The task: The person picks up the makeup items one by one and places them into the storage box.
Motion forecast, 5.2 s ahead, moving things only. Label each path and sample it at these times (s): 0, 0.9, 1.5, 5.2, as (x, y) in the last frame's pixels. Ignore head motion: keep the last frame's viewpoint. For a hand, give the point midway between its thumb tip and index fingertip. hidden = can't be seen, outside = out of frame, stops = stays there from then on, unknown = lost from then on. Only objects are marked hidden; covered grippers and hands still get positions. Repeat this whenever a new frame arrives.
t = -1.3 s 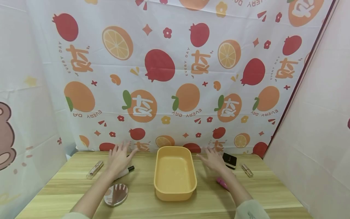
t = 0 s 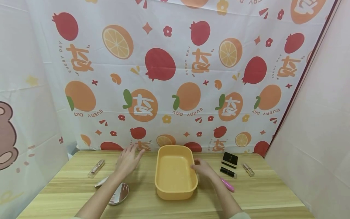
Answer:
left hand: (130, 147) (129, 155) (128, 167) unknown

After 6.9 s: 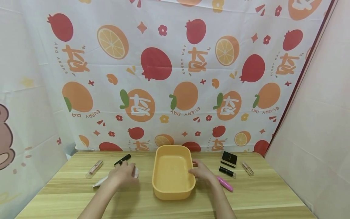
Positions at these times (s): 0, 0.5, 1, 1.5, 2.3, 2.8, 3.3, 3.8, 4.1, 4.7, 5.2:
round mirrored compact: (129, 176) (133, 175) (137, 173) (140, 178) (141, 161) (144, 158) (148, 158) (152, 161) (154, 162) (159, 164) (163, 163)
left hand: (126, 174) (129, 177) (132, 175) (135, 177) (135, 166) (139, 163) (143, 161) (145, 165) (148, 163) (154, 165) (158, 164)

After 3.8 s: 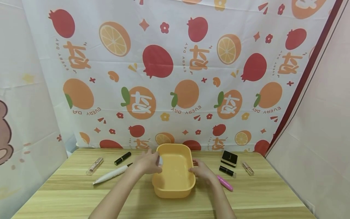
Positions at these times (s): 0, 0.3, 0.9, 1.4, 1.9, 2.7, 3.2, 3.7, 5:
round mirrored compact: (154, 162) (156, 163) (161, 165) (165, 164) (166, 163) (170, 165) (170, 167) (173, 170) (177, 179)
left hand: (148, 167) (151, 165) (156, 167) (160, 165) (162, 163) (165, 165) (166, 168) (168, 170) (175, 176)

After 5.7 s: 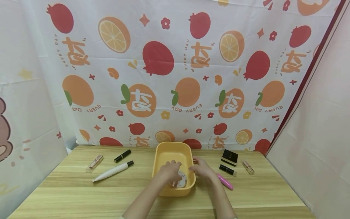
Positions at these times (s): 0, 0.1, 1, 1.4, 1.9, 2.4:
left hand: (172, 173) (171, 172) (160, 162) (151, 159) (138, 159) (124, 160)

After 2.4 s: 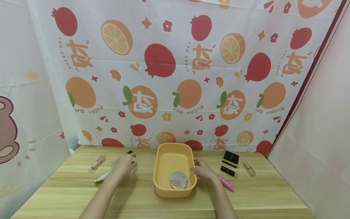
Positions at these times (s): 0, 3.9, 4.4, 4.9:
white tube with black cap: (115, 172) hidden (124, 170) (126, 170)

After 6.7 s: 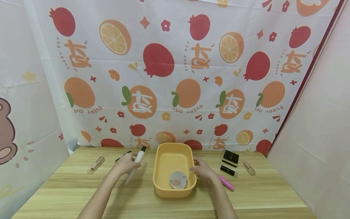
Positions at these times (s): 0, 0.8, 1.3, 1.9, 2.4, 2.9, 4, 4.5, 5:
white tube with black cap: (136, 164) (140, 161) (144, 161) (147, 161) (151, 161) (154, 160) (159, 161) stops
left hand: (129, 161) (134, 159) (137, 158) (140, 158) (143, 157) (146, 157) (151, 158) stops

